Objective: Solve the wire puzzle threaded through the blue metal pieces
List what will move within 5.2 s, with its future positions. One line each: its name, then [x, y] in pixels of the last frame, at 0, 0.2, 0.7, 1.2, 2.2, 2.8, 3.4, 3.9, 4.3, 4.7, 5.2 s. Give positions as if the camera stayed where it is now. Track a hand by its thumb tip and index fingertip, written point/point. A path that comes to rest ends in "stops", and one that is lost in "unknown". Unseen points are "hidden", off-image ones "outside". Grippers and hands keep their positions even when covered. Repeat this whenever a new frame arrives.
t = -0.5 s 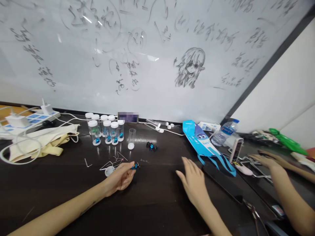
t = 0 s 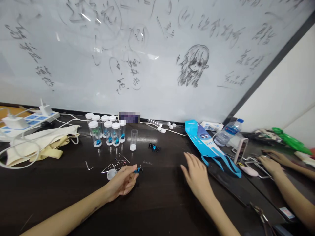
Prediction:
right hand: [184, 165]/[184, 155] [189, 174]/[188, 167] [150, 159]/[139, 169] [141, 170]/[140, 167] [140, 170]/[143, 174] [141, 169]/[141, 176] [142, 167]/[143, 173] [143, 165]/[142, 175] [141, 168]/[143, 175] [143, 166]/[143, 180] [140, 170]/[142, 177]

